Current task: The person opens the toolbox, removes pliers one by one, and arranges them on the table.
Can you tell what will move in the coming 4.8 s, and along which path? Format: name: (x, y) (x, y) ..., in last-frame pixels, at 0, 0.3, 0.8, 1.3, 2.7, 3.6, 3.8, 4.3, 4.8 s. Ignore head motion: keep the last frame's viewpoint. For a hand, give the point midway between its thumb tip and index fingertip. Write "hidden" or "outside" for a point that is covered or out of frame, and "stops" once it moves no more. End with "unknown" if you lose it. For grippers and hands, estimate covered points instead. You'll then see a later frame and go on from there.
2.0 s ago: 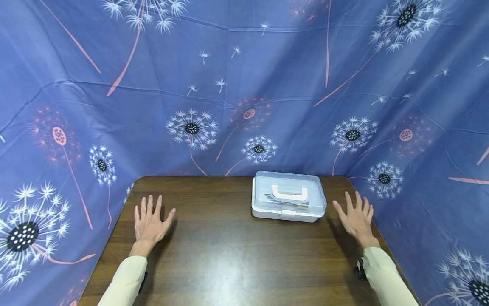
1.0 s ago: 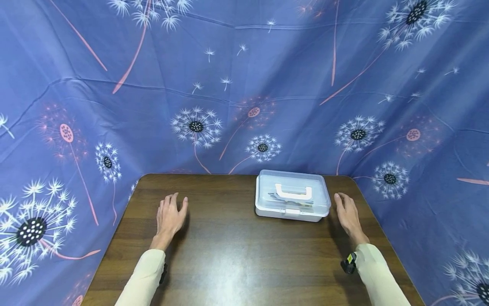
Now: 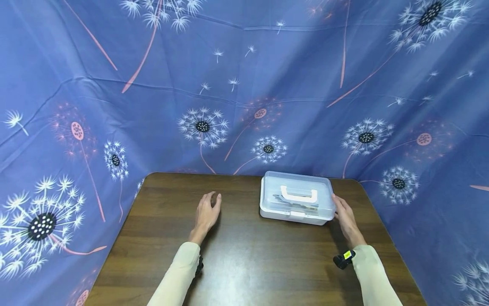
translucent white plastic toolbox: (296, 198) (296, 198) (297, 198) (292, 199) (279, 199) (272, 199) (270, 200) (264, 201) (260, 201)
left hand: (221, 195) (227, 194) (235, 195) (246, 195) (251, 193) (243, 195) (241, 196) (235, 197) (231, 198)
right hand: (341, 197) (339, 197) (338, 197) (333, 197) (319, 196) (312, 195) (310, 196) (304, 196) (300, 197)

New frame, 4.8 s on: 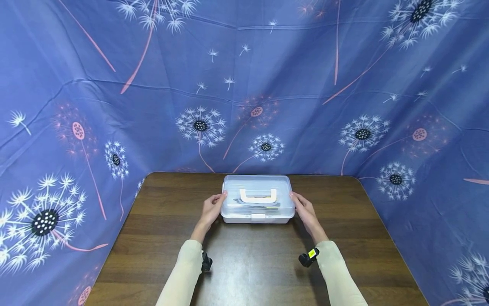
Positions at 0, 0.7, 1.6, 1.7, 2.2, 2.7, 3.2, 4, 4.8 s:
translucent white plastic toolbox: (258, 199) (254, 203) (251, 212) (250, 213) (250, 219) (250, 224) stops
left hand: (229, 196) (224, 199) (219, 209) (219, 211) (218, 216) (217, 222) (216, 225) (216, 217) (219, 207)
right hand: (297, 194) (294, 198) (293, 208) (293, 209) (294, 215) (294, 221) (295, 224) (299, 233) (292, 255)

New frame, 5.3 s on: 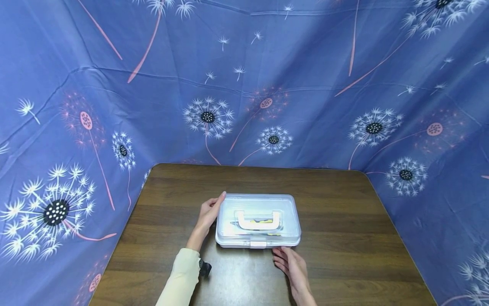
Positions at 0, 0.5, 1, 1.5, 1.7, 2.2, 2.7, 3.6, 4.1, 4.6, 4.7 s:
right hand: (285, 250) (271, 250) (263, 249) (264, 250) (263, 250) (264, 256) (265, 261) (264, 258) (277, 256) (297, 247) (297, 243)

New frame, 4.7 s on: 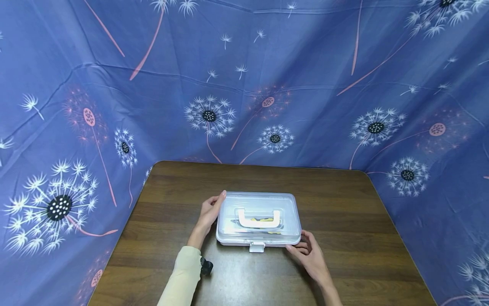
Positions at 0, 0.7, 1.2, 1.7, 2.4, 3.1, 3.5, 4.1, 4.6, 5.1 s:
translucent white plastic toolbox: (258, 220) (258, 219) (258, 217) (258, 216) (259, 215) (258, 210) (258, 207) stops
right hand: (298, 242) (301, 235) (303, 227) (304, 221) (305, 209) (305, 189) (306, 178) (300, 178) (296, 179) (294, 183)

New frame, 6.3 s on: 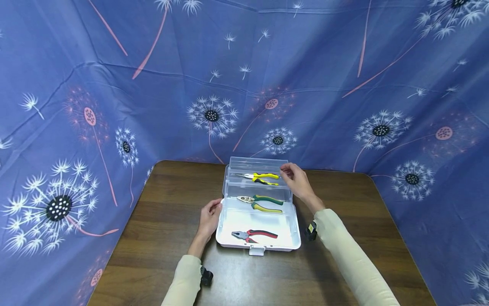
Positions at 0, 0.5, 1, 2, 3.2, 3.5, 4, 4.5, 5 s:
yellow and black needle-nose pliers: (258, 178) (258, 178) (258, 177) (256, 179) (264, 177) (277, 173) (292, 168) (308, 174) (319, 185)
right hand: (286, 171) (269, 176) (263, 177) (260, 180) (269, 177) (281, 173) (300, 166) (315, 172) (326, 185)

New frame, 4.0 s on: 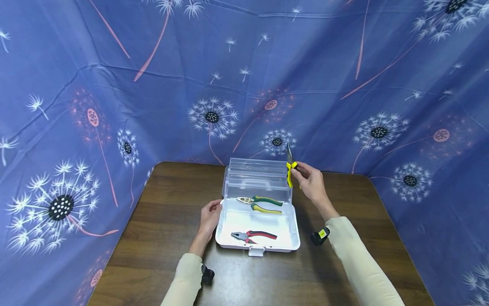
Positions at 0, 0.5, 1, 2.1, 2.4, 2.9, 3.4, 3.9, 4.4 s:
yellow and black needle-nose pliers: (291, 167) (307, 173) (317, 185) (312, 210) (311, 212) (312, 213) (310, 222) stops
right hand: (299, 167) (314, 173) (325, 186) (320, 210) (319, 212) (322, 214) (321, 207) (308, 197) (291, 194)

